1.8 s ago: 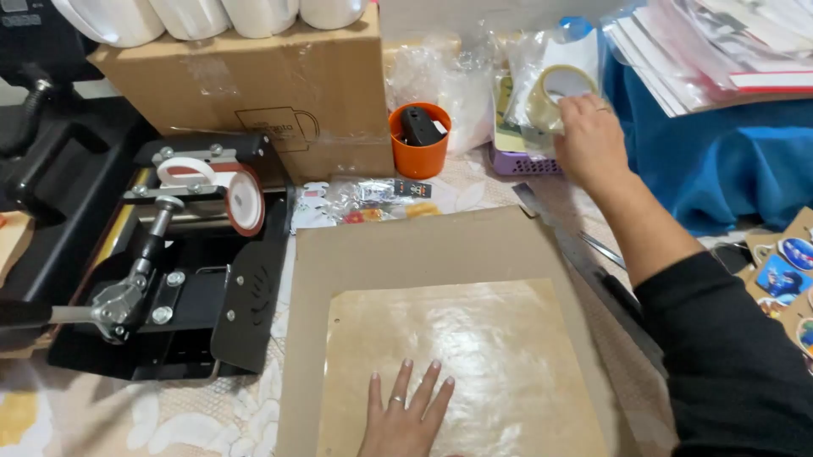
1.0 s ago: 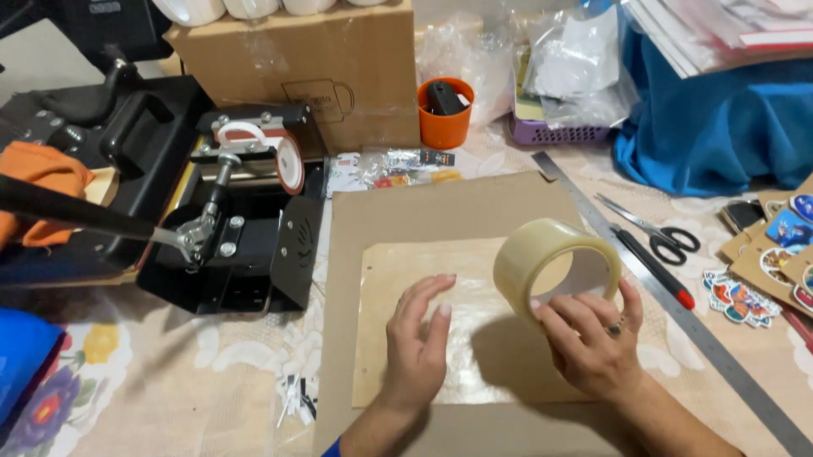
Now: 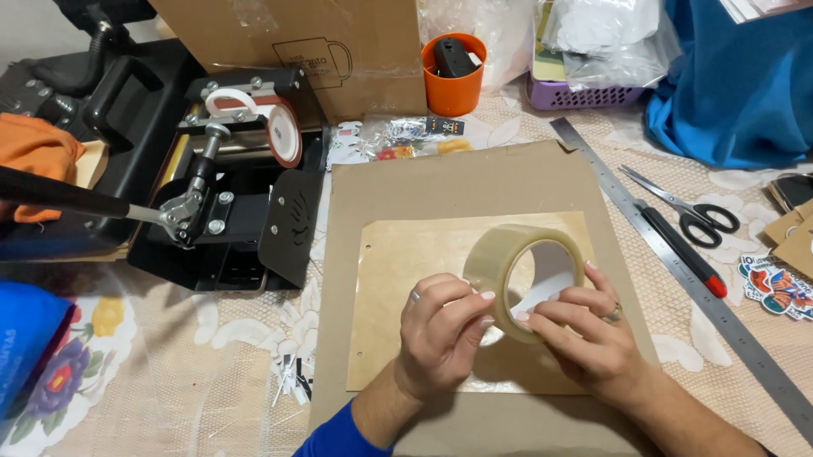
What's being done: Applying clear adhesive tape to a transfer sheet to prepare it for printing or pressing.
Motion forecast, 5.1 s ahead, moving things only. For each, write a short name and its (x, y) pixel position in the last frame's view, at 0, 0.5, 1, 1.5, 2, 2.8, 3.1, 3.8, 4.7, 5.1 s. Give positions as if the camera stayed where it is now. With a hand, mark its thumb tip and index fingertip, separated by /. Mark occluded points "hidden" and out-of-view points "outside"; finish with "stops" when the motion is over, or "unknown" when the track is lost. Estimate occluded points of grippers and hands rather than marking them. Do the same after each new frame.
roll of clear packing tape: (523, 281) (514, 279) (501, 292) (498, 287) (497, 288) (499, 291) (495, 290) (498, 288) (513, 303) (513, 302)
left hand: (484, 316)/(485, 297) (491, 308)/(486, 296) (513, 371)/(450, 233) (538, 341)/(482, 270) (537, 332)/(483, 273) (505, 324)/(504, 288) (503, 326)/(519, 303) (524, 325)/(487, 271) (531, 353)/(508, 267) (535, 352)/(507, 265)
right hand: (546, 336)/(531, 319) (535, 337)/(528, 315) (541, 347)/(526, 342) (533, 332)/(559, 299) (532, 333)/(555, 300) (552, 311)/(558, 309) (550, 306)/(551, 307) (544, 325)/(545, 321) (542, 342)/(527, 334) (546, 341)/(528, 328)

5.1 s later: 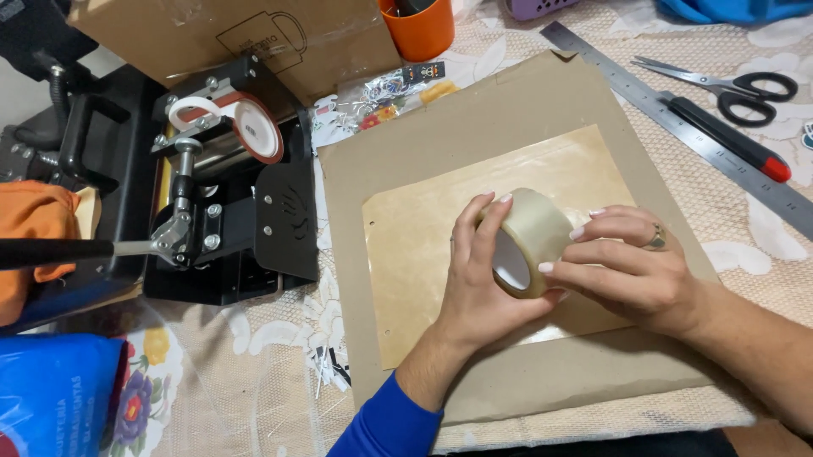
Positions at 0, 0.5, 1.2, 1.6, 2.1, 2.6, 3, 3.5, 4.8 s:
roll of clear packing tape: (526, 242) (529, 242) (526, 240) (524, 239) (524, 240) (525, 239) (522, 239) (516, 238) (550, 208)
left hand: (562, 290)/(510, 204) (564, 291)/(514, 203) (557, 289)/(517, 198) (554, 290)/(516, 199) (554, 291)/(518, 200) (553, 294)/(516, 200) (549, 292)/(516, 195) (544, 291)/(515, 193) (472, 227)/(480, 224)
right hand: (569, 277)/(547, 267) (569, 275)/(552, 271) (561, 266)/(548, 265) (561, 270)/(550, 269) (557, 271)/(546, 268) (562, 268)/(554, 269) (557, 257)/(561, 258) (562, 253)/(569, 249) (554, 252)/(535, 242)

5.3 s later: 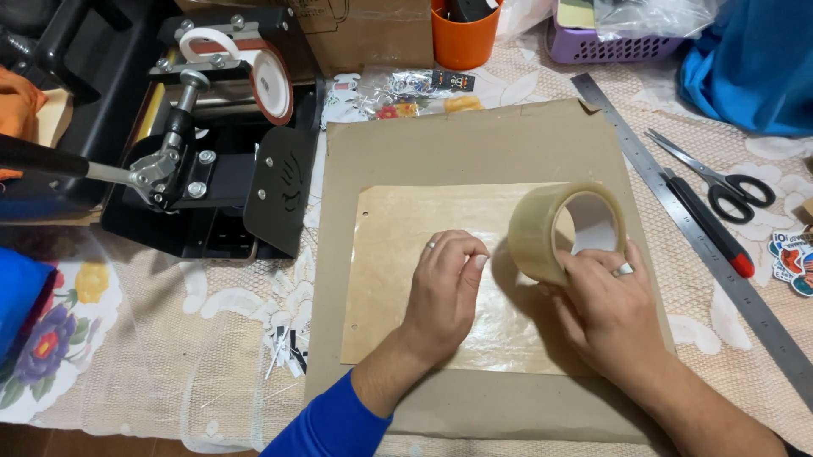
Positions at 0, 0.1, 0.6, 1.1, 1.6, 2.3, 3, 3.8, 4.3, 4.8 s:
roll of clear packing tape: (567, 232) (564, 231) (566, 233) (543, 256) (543, 256) (543, 256) (543, 256) (543, 256) (545, 246) (579, 258)
left hand: (476, 257)/(483, 259) (494, 259)/(501, 267) (467, 323)/(488, 332) (504, 327)/(493, 335) (499, 320)/(490, 326) (504, 315)/(498, 324) (496, 293)/(490, 303) (473, 250)/(487, 263) (452, 231)/(470, 225) (491, 262)/(503, 246)
right hand: (551, 285)/(551, 254) (553, 288)/(552, 253) (553, 290)/(556, 257) (536, 329)/(537, 304) (501, 335)/(507, 322) (512, 329)/(513, 326) (556, 155)/(568, 160) (594, 201)/(603, 196) (519, 292)/(536, 279) (570, 307)/(548, 294)

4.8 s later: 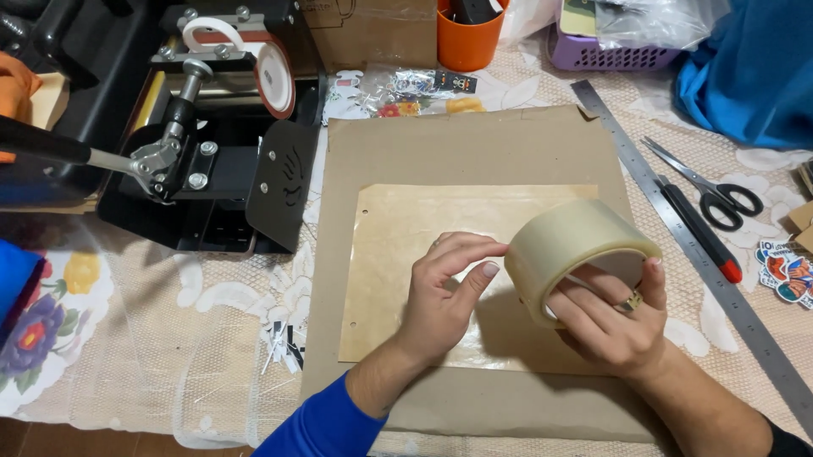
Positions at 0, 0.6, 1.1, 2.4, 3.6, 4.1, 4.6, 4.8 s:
roll of clear packing tape: (581, 261) (569, 262) (571, 254) (567, 239) (610, 279) (632, 273) (626, 265) (627, 262)
left hand: (495, 263)/(507, 248) (487, 266)/(489, 257) (491, 273)/(493, 261) (497, 295)/(510, 293) (535, 391)/(541, 379) (551, 396)/(547, 389) (598, 342)/(593, 359) (601, 326)/(588, 348)
right hand: (571, 309)/(549, 297) (556, 309)/(540, 291) (539, 297)/(555, 290) (540, 289)/(569, 286) (570, 346)/(602, 337) (586, 337)/(610, 325) (570, 329)/(605, 321) (560, 323)/(606, 317)

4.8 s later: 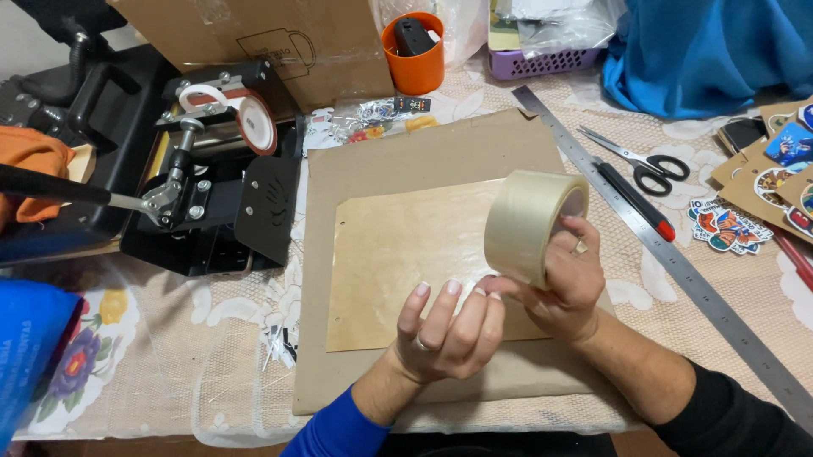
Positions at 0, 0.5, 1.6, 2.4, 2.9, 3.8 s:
roll of clear packing tape: (535, 228) (530, 233) (465, 266) (624, 303) (687, 311) (653, 329)
left hand: (504, 280)/(491, 297) (485, 286)/(482, 283) (412, 227)/(409, 219) (302, 291)/(295, 286) (301, 323)/(293, 299) (315, 338)/(300, 325)
right hand: (486, 287)/(526, 278) (488, 281)/(525, 280) (464, 327)/(466, 256) (637, 348)/(628, 288) (711, 357)/(707, 279) (679, 372)/(642, 300)

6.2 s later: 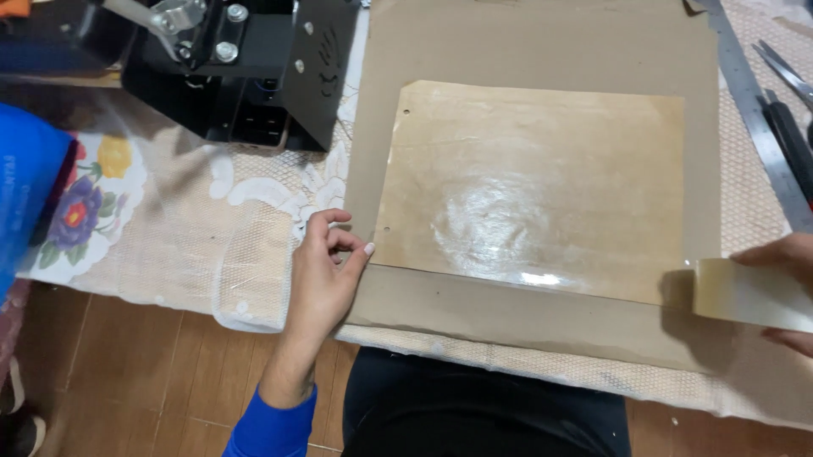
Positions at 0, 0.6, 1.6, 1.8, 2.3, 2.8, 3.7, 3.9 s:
roll of clear packing tape: (755, 293) (762, 302) (739, 301) (733, 302) (725, 299) (714, 297) (710, 294) (702, 292)
left hand: (368, 247)/(350, 221) (370, 249)/(350, 222) (376, 246)/(353, 220) (375, 247)/(352, 220) (376, 245)/(356, 219) (375, 247)/(359, 219) (358, 231)/(356, 216) (384, 227)/(399, 215)
right hand: (760, 335)/(744, 260) (771, 346)/(734, 268) (753, 344)/(720, 271) (750, 340)/(717, 273) (743, 338)/(711, 269) (720, 339)/(695, 267) (704, 332)/(686, 263) (698, 328)/(684, 261)

